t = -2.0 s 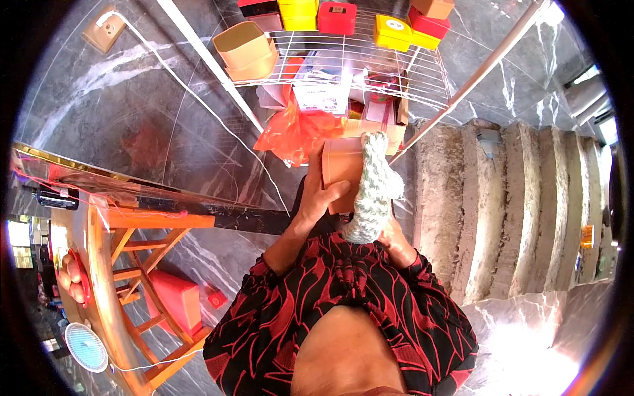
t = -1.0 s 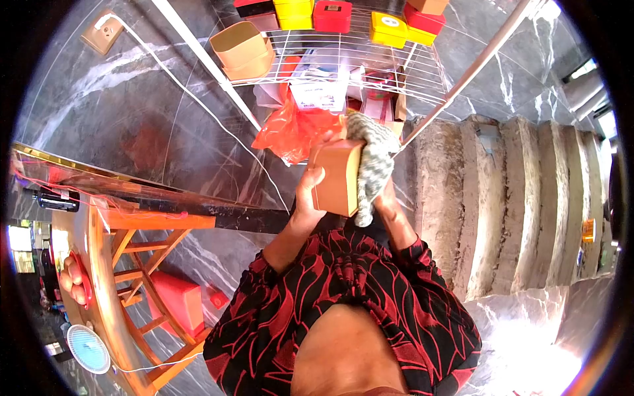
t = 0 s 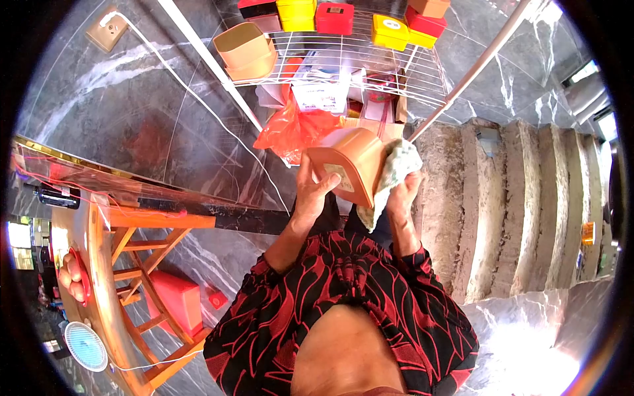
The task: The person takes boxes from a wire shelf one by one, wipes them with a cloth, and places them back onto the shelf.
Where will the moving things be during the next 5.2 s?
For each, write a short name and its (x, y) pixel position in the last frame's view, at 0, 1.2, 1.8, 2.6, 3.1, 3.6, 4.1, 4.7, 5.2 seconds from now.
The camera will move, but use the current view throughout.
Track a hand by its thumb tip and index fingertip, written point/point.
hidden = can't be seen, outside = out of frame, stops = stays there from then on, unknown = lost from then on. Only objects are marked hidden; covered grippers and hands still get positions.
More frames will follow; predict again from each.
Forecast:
orange tin box with white label: (347, 166) (335, 174) (349, 187) (344, 174) (360, 198) (340, 165) (356, 185) (331, 189) (315, 204)
green and white patterned cloth: (394, 173) (371, 165) (380, 169) (381, 193) (393, 185) (381, 191) (389, 175) (344, 217) hidden
left hand: (338, 175)/(323, 145) (334, 170)/(326, 143) (345, 181)/(340, 149) (337, 168)/(316, 140) (362, 206)/(353, 166) (325, 163)/(317, 148) (351, 200)/(348, 164) (307, 188)/(322, 177) (297, 210)/(311, 201)
right hand: (387, 165)/(390, 150) (361, 178)/(359, 145) (374, 169)/(362, 149) (381, 166)/(370, 158) (387, 156)/(376, 161) (382, 156)/(362, 158) (391, 152)/(379, 148) (354, 184)/(341, 175) (371, 73)/(381, 62)

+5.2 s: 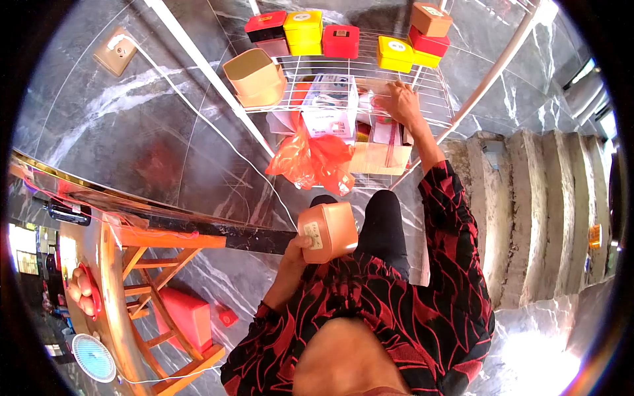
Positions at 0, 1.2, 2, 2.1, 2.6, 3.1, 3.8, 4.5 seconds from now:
orange tin box with white label: (328, 232) (337, 227) (341, 227) (341, 226) (340, 224) (337, 227) (376, 227) (364, 212)
green and white patterned cloth: hidden hidden hidden hidden hidden hidden (364, 194) (385, 186)
clear plastic container: (378, 100) (427, 107) (427, 107) (427, 107) (392, 143) (388, 131) stops
left hand: (311, 238)/(325, 228) (322, 239)/(327, 226) (327, 238)/(335, 226) (329, 245)/(335, 226) (333, 239)/(337, 222) (327, 253)/(330, 227) (359, 236)/(370, 212) (364, 223)/(357, 199)
right hand: (379, 98)/(388, 86) (414, 91)/(437, 84) (429, 93)/(438, 88) (430, 93)/(438, 86) (404, 136)/(402, 125) (398, 130)/(401, 129) (377, 206)/(363, 198) (400, 198)/(385, 179)

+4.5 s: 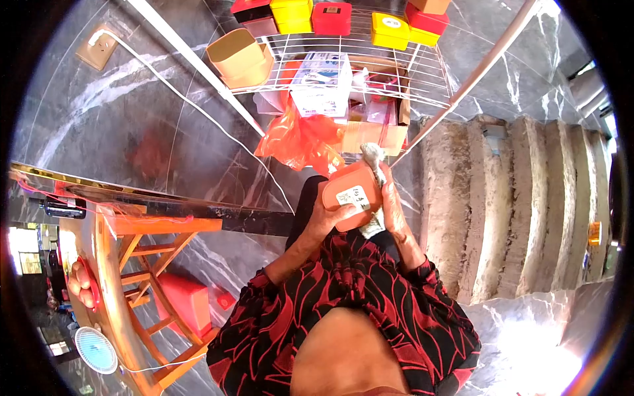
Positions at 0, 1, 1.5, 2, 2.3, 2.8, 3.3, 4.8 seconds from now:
orange tin box with white label: (353, 196) (372, 209) (378, 225) (339, 188) (343, 190) (212, 44) (224, 37) (224, 36)
green and white patterned cloth: (374, 168) (394, 175) (384, 176) (352, 167) (380, 221) (376, 224) (379, 228) (463, 206)
left hand: (352, 208)/(345, 181) (349, 213)/(364, 197) (370, 247)/(371, 199) (343, 196)/(350, 186) (334, 200)/(328, 174) (197, 41)/(212, 59) (208, 26)/(209, 53) (411, 39)/(384, 19)
right hand: (390, 182)/(375, 161) (411, 162)/(386, 164) (403, 157)/(380, 168) (359, 185)/(360, 153) (373, 156)/(351, 159) (386, 195)/(377, 199) (389, 201)/(382, 204) (483, 228)/(483, 207)

